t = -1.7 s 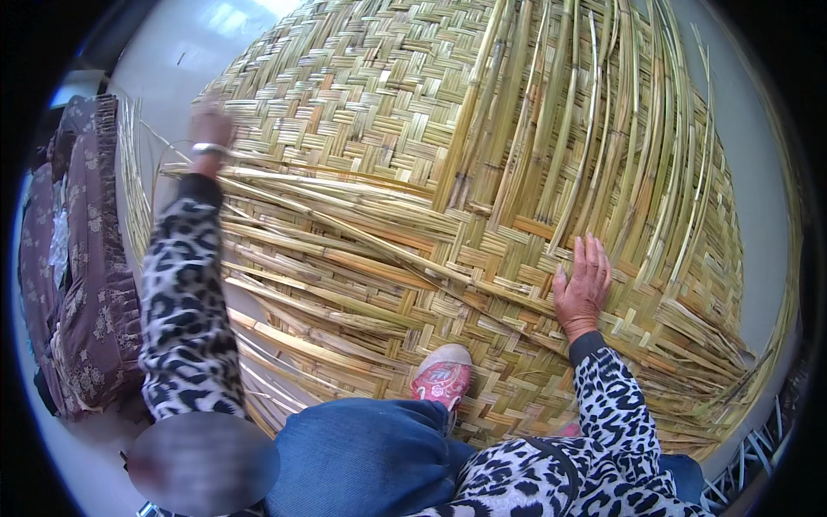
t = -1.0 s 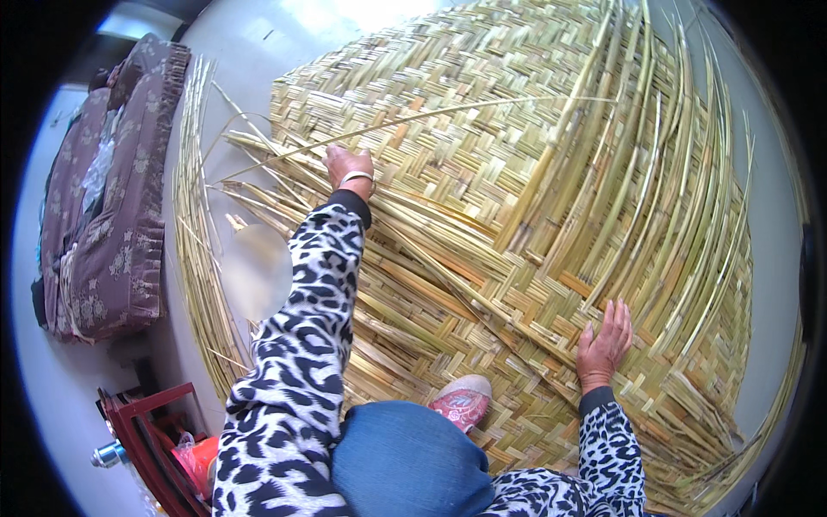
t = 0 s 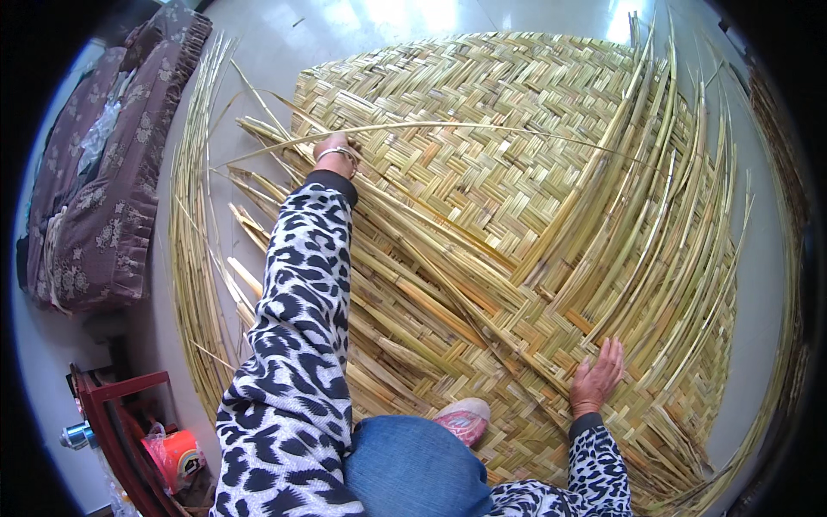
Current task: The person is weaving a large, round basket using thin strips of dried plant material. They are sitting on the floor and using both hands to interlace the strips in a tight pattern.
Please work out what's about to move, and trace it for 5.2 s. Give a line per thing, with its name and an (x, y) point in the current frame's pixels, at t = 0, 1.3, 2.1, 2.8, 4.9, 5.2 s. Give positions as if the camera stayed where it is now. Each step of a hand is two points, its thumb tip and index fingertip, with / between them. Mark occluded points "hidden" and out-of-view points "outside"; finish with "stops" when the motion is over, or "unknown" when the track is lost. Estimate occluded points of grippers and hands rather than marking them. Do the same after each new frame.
long thin pale reed strip: (426, 124) hidden hidden hidden (771, 392) (601, 376)
right hand: (589, 361)/(610, 339) (610, 338)/(615, 324) unknown

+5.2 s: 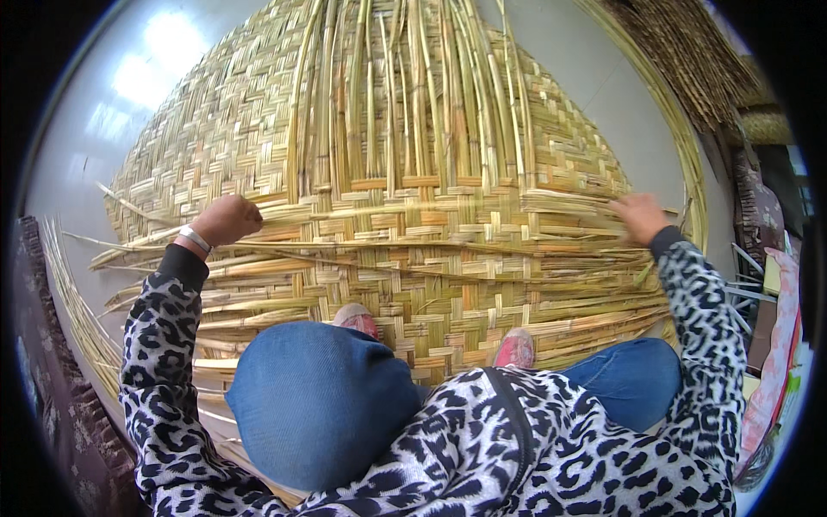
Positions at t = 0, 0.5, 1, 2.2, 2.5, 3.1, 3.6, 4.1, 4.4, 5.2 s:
long thin pale reed strip: (433, 203) (381, 215) stops
long wide flattened reed strip: (407, 243) (407, 243) (407, 243) (407, 243) (407, 243) (319, 241) (328, 232) (415, 107) (528, 85) (358, 127)
left hand: (256, 226)/(255, 220) (274, 187)/(270, 182) (280, 182)/(275, 181) (285, 257)/(282, 256) (264, 317)/(261, 315) (277, 236)/(283, 235) (281, 213)/(279, 216) (326, 175)/(345, 182) (423, 130)/(471, 172) (224, 129)/(235, 118)
right hand: (626, 237)/(616, 206) (394, 189)/(383, 176) (383, 187)/(370, 173) (385, 259)/(374, 239) (390, 242)/(385, 234) (363, 238)/(368, 243) (368, 250)/(381, 233) (422, 136)/(431, 136) (496, 69)/(494, 60) (452, 142)/(446, 142)

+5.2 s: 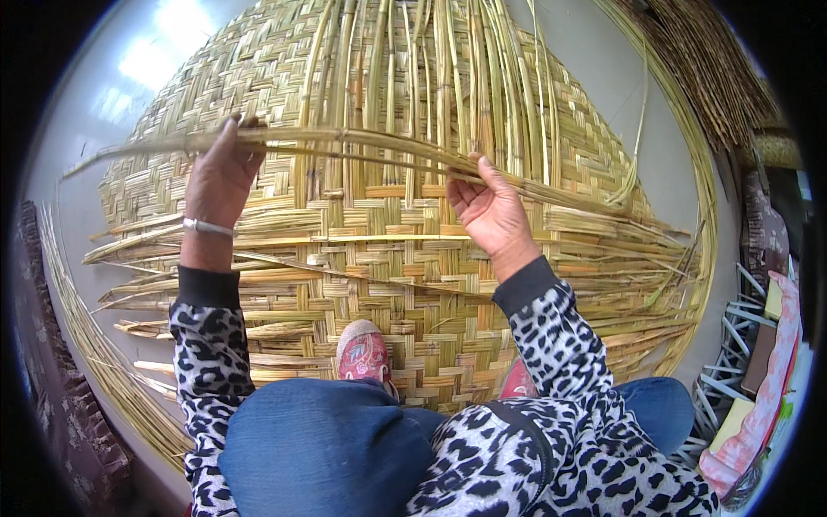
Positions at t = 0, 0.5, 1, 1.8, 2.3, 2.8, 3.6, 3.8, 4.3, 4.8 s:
long wide flattened reed strip: (388, 141) (392, 154) (375, 160) (394, 174) (400, 177) (339, 98) (310, 96) (306, 94) (297, 103) (306, 109)
left hand: (225, 129)/(239, 117) (167, 200)/(174, 184) (146, 174)/(129, 190) (361, 168)/(351, 188) (380, 179)/(366, 186) (312, 127)/(315, 126) (307, 118)/(305, 127) (305, 111)/(312, 122) (300, 120)/(306, 133) (308, 122)/(319, 134)
right hand: (484, 161)/(477, 159) (495, 147)/(486, 150) (386, 152)/(385, 154) (425, 157)/(419, 165) (420, 160)/(413, 168) (413, 140)/(407, 146) (360, 120)/(369, 123) (361, 120)/(369, 121) (358, 121)/(363, 116) (397, 54)/(369, 61)

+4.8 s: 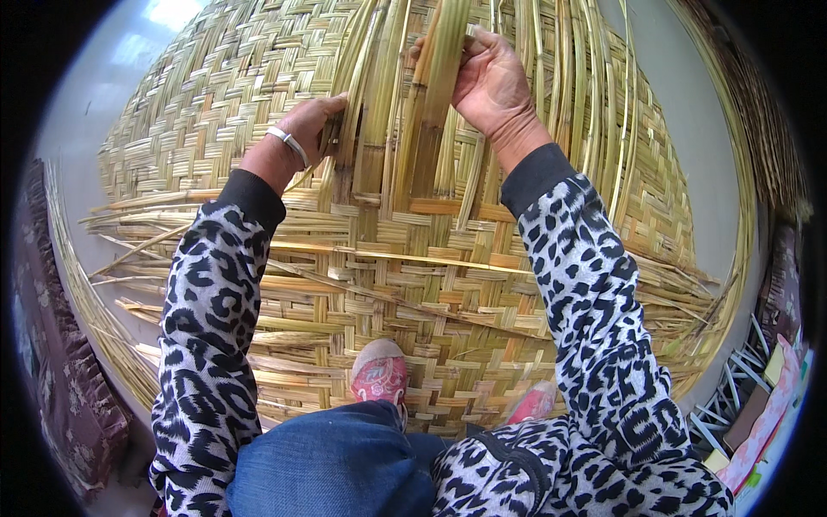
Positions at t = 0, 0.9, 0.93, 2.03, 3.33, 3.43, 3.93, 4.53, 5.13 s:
long wide flattened reed strip: (342, 78) (313, 71) (313, 70) (458, 121) (486, 164) (486, 167) (483, 176) (485, 180) (486, 157)
left hand: (344, 96)/(356, 112) (323, 94)/(341, 106) (319, 93)/(339, 104) (332, 124)/(323, 124) (336, 141)/(325, 142) (334, 142)/(322, 140) (338, 137)/(325, 132) (337, 141)/(324, 137) (304, 138)/(296, 136)
right hand: (476, 32)/(437, 33) (406, 43)/(374, 52) (406, 41)/(374, 47) (493, 111)/(493, 108) (633, 187)/(626, 192) (625, 188)/(619, 193) (648, 219)/(636, 229) (660, 258)/(661, 261) (615, 197)/(606, 203)

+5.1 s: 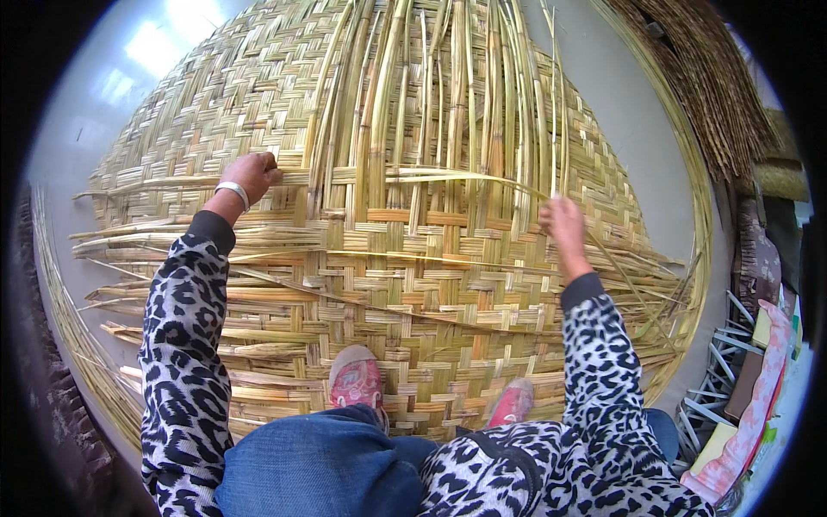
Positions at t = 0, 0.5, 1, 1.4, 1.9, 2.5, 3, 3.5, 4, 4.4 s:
long wide flattened reed strip: (433, 174) (405, 180) (406, 179) (402, 181) (404, 197) (401, 201) (408, 200) (485, 197) stops
left hand: (279, 171)/(271, 169) (288, 176)/(287, 172) (293, 175)/(283, 171) (283, 174)/(268, 173) (277, 186)/(262, 186) (288, 199)/(270, 199) (341, 225)/(341, 190) (437, 201)/(444, 179) (442, 192)/(430, 189) (439, 198)/(434, 190)
right hand: (553, 193)/(547, 203) (442, 164)/(457, 173) (436, 170)/(452, 173) (426, 178)/(440, 177) (418, 190)/(435, 189) (416, 196)/(433, 194) (425, 195)/(435, 185) (536, 193)/(521, 189) (527, 202)/(513, 206) (527, 195)/(518, 198)

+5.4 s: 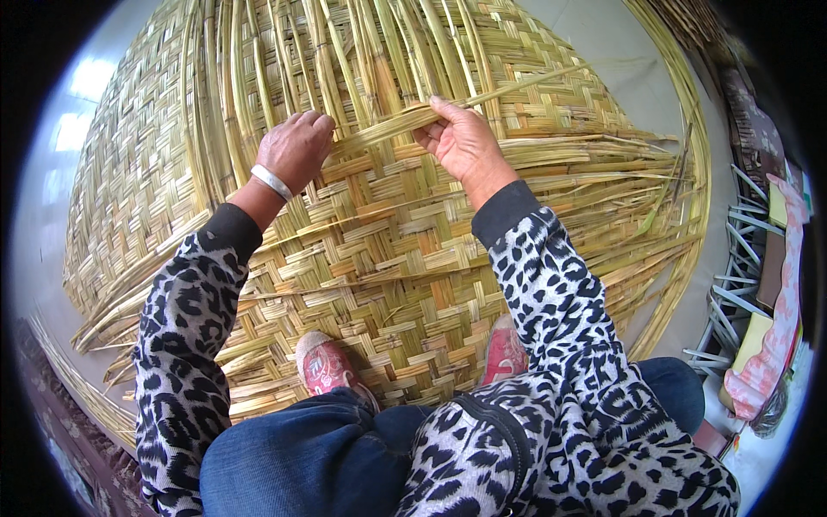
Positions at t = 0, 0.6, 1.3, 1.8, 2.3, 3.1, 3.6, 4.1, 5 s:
long wide flattened reed strip: (392, 127) (369, 135) (378, 139) (395, 135) (286, 93) (290, 132) (302, 105) (297, 114) (321, 108)
left hand: (325, 137)/(325, 131) (329, 139)/(327, 133) (339, 145)/(330, 141) (342, 160)/(330, 159) (301, 125)/(293, 125) (297, 101)/(306, 113) (326, 124)/(319, 124) (299, 112)/(308, 120) (332, 143)/(327, 142)
right hand: (436, 98)/(431, 98) (445, 97)/(437, 92) (447, 109)/(439, 106) (360, 27)/(375, 17) (324, 112)/(340, 89) (319, 98)/(328, 90) (324, 84)/(335, 72) (310, 60)/(311, 74) (298, 42)/(306, 47)

